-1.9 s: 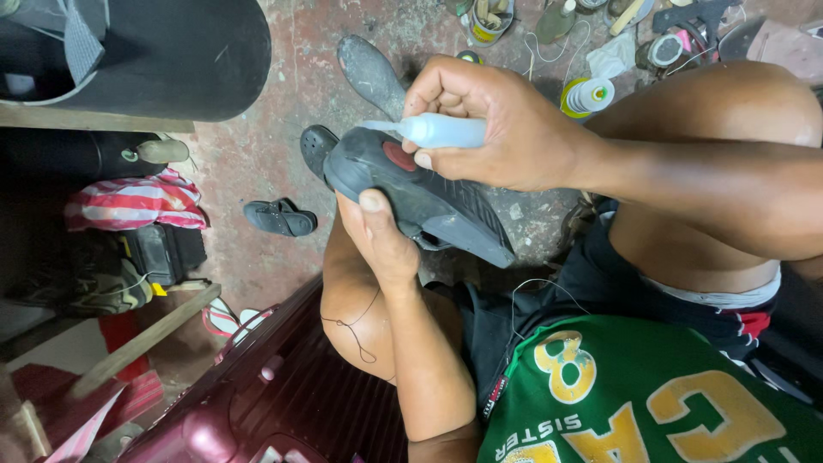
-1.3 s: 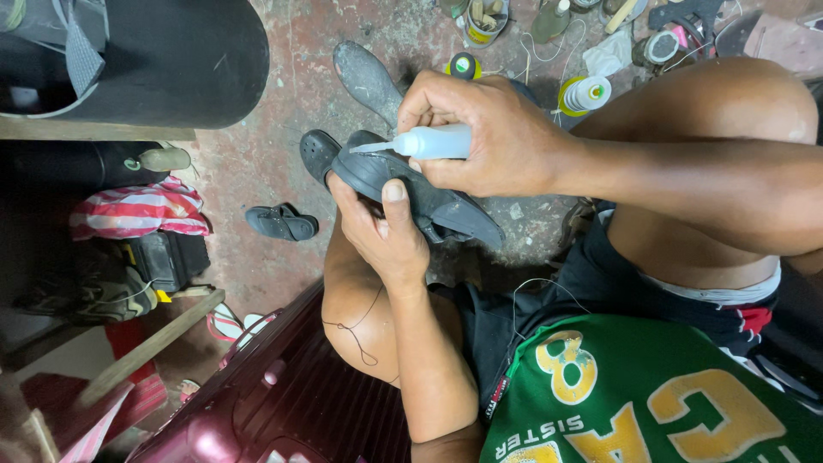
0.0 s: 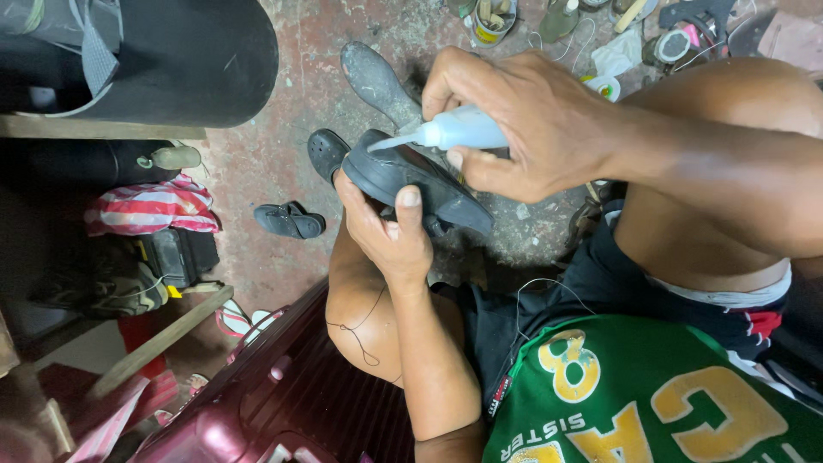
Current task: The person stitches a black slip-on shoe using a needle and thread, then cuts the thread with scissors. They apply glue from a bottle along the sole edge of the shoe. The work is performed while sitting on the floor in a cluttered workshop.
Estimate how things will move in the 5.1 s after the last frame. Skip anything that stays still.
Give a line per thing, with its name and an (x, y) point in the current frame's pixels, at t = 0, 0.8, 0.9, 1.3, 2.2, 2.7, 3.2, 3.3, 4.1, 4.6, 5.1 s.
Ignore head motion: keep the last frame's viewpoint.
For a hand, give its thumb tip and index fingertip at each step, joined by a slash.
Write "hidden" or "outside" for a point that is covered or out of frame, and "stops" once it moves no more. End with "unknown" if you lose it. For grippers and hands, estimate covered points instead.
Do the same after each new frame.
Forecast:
small white glue bottle: (458, 130) (449, 142) (448, 143) (446, 144) stops
left hand: (410, 188)/(362, 151) (386, 185)/(371, 156) (386, 185)/(371, 155) (387, 181)/(373, 157) (390, 180)/(371, 154) stops
right hand: (459, 159)/(435, 107) (451, 149)/(419, 122) (451, 149)/(419, 125) (455, 151)/(422, 131) (461, 158)/(426, 135) (458, 157)/(426, 135) (459, 158)/(428, 136) (459, 158)/(428, 136) (465, 144)/(421, 122) (467, 151)/(421, 126) (470, 151)/(425, 128)

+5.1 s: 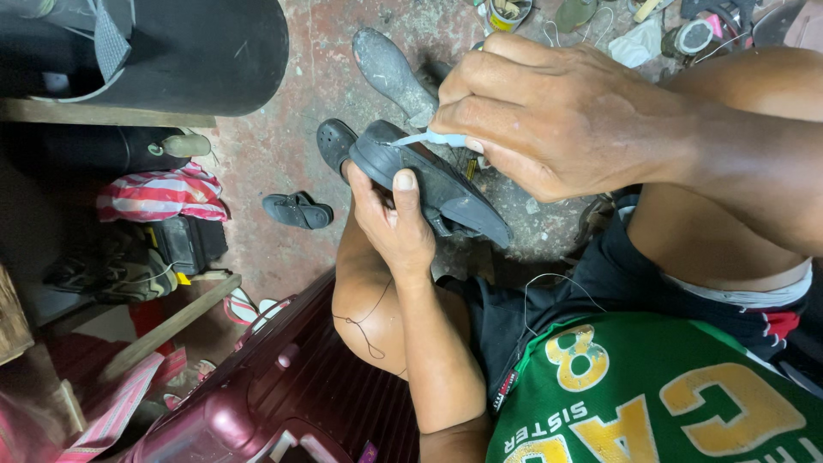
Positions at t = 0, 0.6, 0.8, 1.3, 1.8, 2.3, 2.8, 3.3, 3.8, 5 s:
black wedge sandal: (431, 184) (432, 184) (432, 186) (436, 192) (430, 179) (431, 212) (394, 205) (374, 182) (441, 154) (413, 201)
small white glue bottle: (458, 139) (459, 137) (468, 100) (438, 126) (439, 116) (437, 98) (436, 140) (452, 159) (461, 86) (461, 155)
left hand: (405, 171)/(386, 148) (405, 171)/(387, 146) (403, 178)/(387, 145) (399, 199)/(357, 128) (435, 193)/(363, 127) (327, 227)/(348, 139) (288, 221)/(326, 158) (293, 206)/(328, 161) (383, 165)/(419, 186) (351, 213)/(342, 177)
right hand: (484, 143)/(440, 119) (481, 143)/(441, 115) (478, 110)/(435, 70) (416, 163)/(413, 129) (423, 161)/(413, 127) (416, 144)/(413, 124) (414, 188)/(418, 160) (444, 219)/(412, 167) (436, 128)/(429, 76) (468, 179)/(431, 127)

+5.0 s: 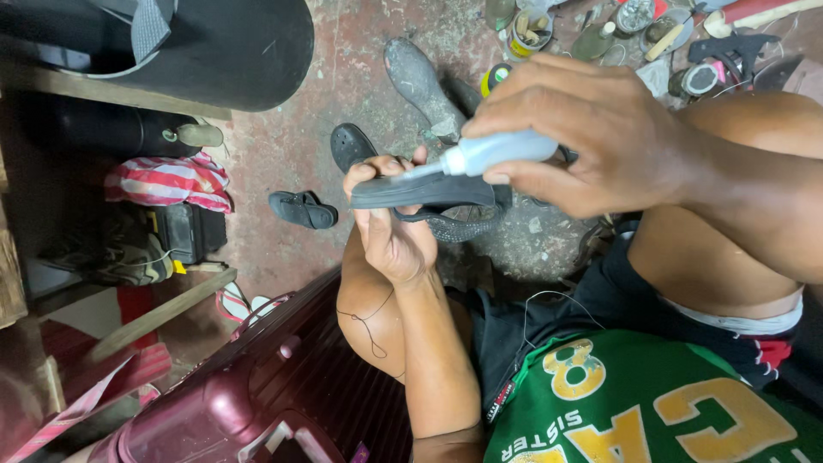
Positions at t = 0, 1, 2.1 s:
small white glue bottle: (494, 153) (488, 179) (488, 179)
left hand: (375, 203)/(369, 170) (384, 201)/(378, 168) (393, 192)/(385, 164)
right hand: (496, 177)/(471, 123) (500, 196)/(468, 163) (514, 201)/(477, 162)

